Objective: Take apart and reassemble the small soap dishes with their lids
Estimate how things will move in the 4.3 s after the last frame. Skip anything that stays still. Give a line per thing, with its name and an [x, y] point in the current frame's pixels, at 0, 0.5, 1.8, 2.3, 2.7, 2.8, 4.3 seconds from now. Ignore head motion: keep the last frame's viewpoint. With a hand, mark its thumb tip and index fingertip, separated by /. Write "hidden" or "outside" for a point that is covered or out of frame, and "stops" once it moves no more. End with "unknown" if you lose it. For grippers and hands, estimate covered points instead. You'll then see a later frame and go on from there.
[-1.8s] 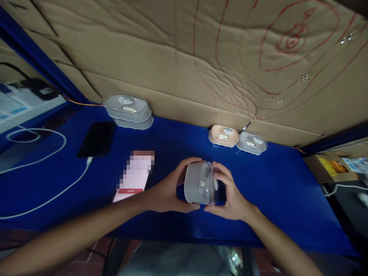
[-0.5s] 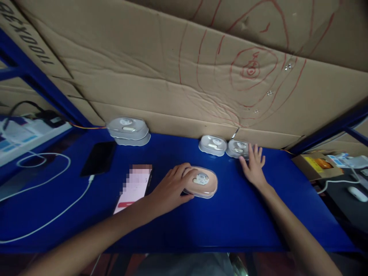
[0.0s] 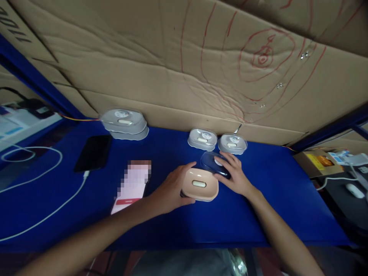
peach soap dish body: [200, 185] [200, 172] [197, 178] [198, 180] [195, 173] [195, 173] [266, 152]
clear soap dish lid: [214, 163] [218, 158] [218, 158] [218, 158] [221, 156] [211, 162] [269, 149]
gray soap dish body: [202, 140] [202, 140] [202, 140] [202, 140] [202, 140] [202, 140] [205, 154]
clear soap dish lid: [203, 136] [203, 136] [203, 136] [203, 136] [203, 136] [203, 136] [206, 150]
left hand: [194, 200]/[196, 163] [201, 201]/[190, 156] [201, 198]/[198, 163] [201, 196]/[194, 163] [198, 184]/[187, 157] [198, 185]/[188, 157] [197, 163]/[201, 152]
right hand: [215, 175]/[214, 158] [205, 191]/[201, 175] [204, 198]/[196, 183] [214, 194]/[207, 166] [226, 165]/[222, 150] [220, 176]/[217, 157] [270, 160]/[272, 148]

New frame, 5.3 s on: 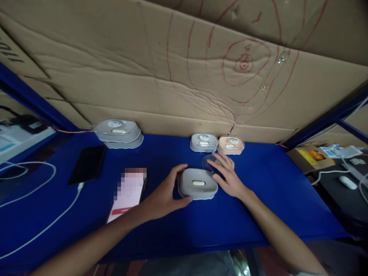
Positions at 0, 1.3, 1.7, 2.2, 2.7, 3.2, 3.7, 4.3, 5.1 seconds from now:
gray soap dish body: [198, 184] [196, 171] [192, 175] [190, 180] [186, 174] [186, 174] [190, 179] [194, 181] [225, 173]
clear soap dish lid: [214, 162] [218, 164] [218, 164] [218, 164] [215, 166] [206, 168] [194, 179] [198, 178] [226, 170]
left hand: [190, 197]/[187, 166] [182, 172]/[180, 161] [187, 191]/[184, 165] [192, 194]/[187, 160] [179, 171]/[177, 158] [183, 177]/[182, 160] [182, 177]/[188, 165] [184, 175]/[192, 166] [198, 162]/[205, 148]
right hand: [211, 177]/[206, 163] [204, 189]/[200, 174] [198, 197]/[194, 178] [196, 201]/[189, 182] [214, 176]/[214, 156] [210, 184]/[212, 161] [196, 199]/[195, 174] [202, 202]/[198, 173] [227, 184]/[226, 165]

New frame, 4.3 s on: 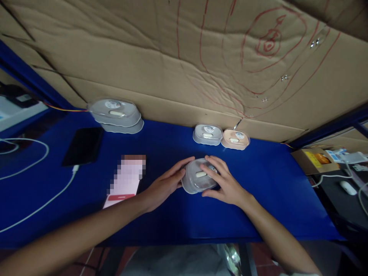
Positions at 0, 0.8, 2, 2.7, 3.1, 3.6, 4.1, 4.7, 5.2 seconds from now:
gray soap dish body: [208, 136] [208, 136] [196, 179] [194, 170] [225, 147] [190, 171] [193, 174] [189, 173] [187, 170]
clear soap dish lid: [208, 132] [208, 132] [201, 164] [216, 154] [216, 154] [216, 154] [216, 154] [215, 154] [197, 168]
cream soap dish base: hidden hidden hidden [177, 174] [191, 173] [174, 176] hidden hidden hidden
gray soap dish body: [198, 176] [227, 168] [242, 142] stops
clear soap dish lid: [202, 173] [229, 165] [243, 138] stops
left hand: [186, 168]/[194, 159] [201, 154]/[209, 140] [187, 194]/[191, 158] [192, 186]/[181, 149] [183, 165]/[183, 157] [177, 156]/[185, 157] [183, 161]/[189, 158] [180, 157]/[185, 159] [178, 154]/[183, 157]
right hand: [203, 196]/[201, 166] [228, 180]/[229, 160] [206, 184]/[203, 162] [199, 187]/[194, 171] [238, 152]/[220, 146] [200, 188]/[194, 171] [197, 189]/[192, 170] [213, 165]/[217, 146] [199, 187]/[203, 161]

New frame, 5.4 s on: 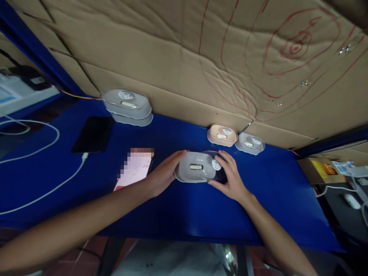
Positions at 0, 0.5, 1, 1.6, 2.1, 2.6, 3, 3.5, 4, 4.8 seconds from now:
gray soap dish body: [195, 168] [200, 174] [203, 176] [201, 175] [201, 175] [201, 175] [200, 174] [212, 173] [274, 164] [256, 146]
clear soap dish lid: [214, 166] [205, 174] [208, 181] [206, 178] [204, 176] [203, 174] [202, 173] [213, 170] [276, 162] [257, 143]
peach soap dish body: [222, 136] [222, 136] [222, 136] [222, 136] [222, 136] [222, 136] [222, 136] [222, 136] [228, 137] [203, 180]
clear soap dish lid: [223, 133] [223, 133] [223, 133] [223, 133] [223, 133] [223, 133] [223, 133] [223, 133] [229, 133] [205, 177]
left hand: [189, 151]/[193, 154] [192, 159]/[196, 157] [195, 163]/[204, 159] [195, 166]/[203, 160] [192, 161]/[199, 159] [193, 162]/[200, 158] [191, 161]/[197, 160] [194, 165]/[199, 160] [217, 148]/[225, 136] [194, 192]/[206, 167]
right hand: [208, 182]/[215, 157] [202, 194]/[208, 164] [203, 195]/[212, 170] [202, 196]/[212, 166] [199, 197]/[207, 165] [200, 194]/[201, 171] [200, 195]/[205, 164] [214, 190]/[215, 165] [278, 175]/[281, 163] [202, 198]/[202, 166]

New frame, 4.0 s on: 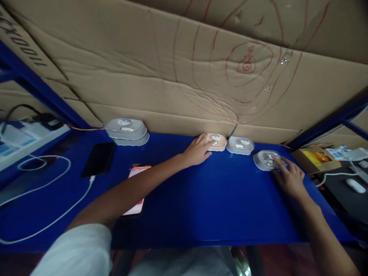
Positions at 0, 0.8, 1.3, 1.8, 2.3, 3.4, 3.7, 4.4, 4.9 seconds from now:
gray soap dish body: [267, 161] [239, 146] stops
clear soap dish lid: [268, 158] [240, 143] stops
peach soap dish body: [216, 143] [195, 184] [194, 183] [192, 178] [189, 174] [186, 174] [186, 173] [224, 173] [266, 150]
clear soap dish lid: [216, 139] [197, 181] [211, 159] [211, 159] [211, 159] [192, 174] [191, 174] [226, 171] [267, 147]
cream soap dish base: hidden hidden hidden [193, 189] [175, 184] hidden hidden hidden hidden
left hand: [209, 154]/[214, 142] [191, 198]/[197, 173] [193, 198]/[188, 165] [185, 177]/[184, 168] [176, 166]/[181, 164] [178, 167]/[185, 164] [180, 166]/[193, 165] [185, 176]/[186, 166] [186, 174]/[188, 169]
right hand: [272, 170]/[272, 159] [198, 202]/[194, 172] [207, 187]/[201, 170] unknown

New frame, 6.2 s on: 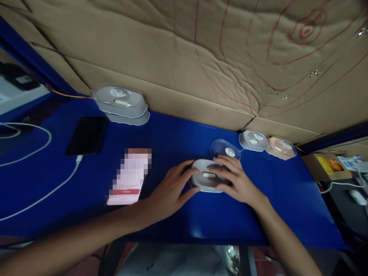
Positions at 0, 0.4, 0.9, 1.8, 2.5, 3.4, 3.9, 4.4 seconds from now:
gray soap dish body: [208, 176] [212, 161] [213, 160] [197, 168] [195, 164] [211, 170] [285, 178] [297, 157]
clear soap dish lid: [225, 151] [225, 151] [225, 151] [225, 151] [222, 153] [214, 168] [288, 176] [299, 154]
cream soap dish base: hidden [203, 169] [201, 176] [183, 168] hidden hidden hidden hidden
left hand: [197, 188]/[201, 175] [199, 195]/[195, 157] [198, 189]/[196, 157] [200, 185]/[200, 158] [184, 159]/[191, 147] [191, 168]/[190, 152] [196, 179]/[201, 176] [197, 180]/[202, 178]
right hand: [215, 184]/[210, 167] [217, 178]/[212, 165] [218, 176]/[211, 163] [202, 190]/[199, 169] [227, 166]/[227, 147] [214, 186]/[215, 162] [290, 187]/[292, 173] [295, 155]/[299, 150]

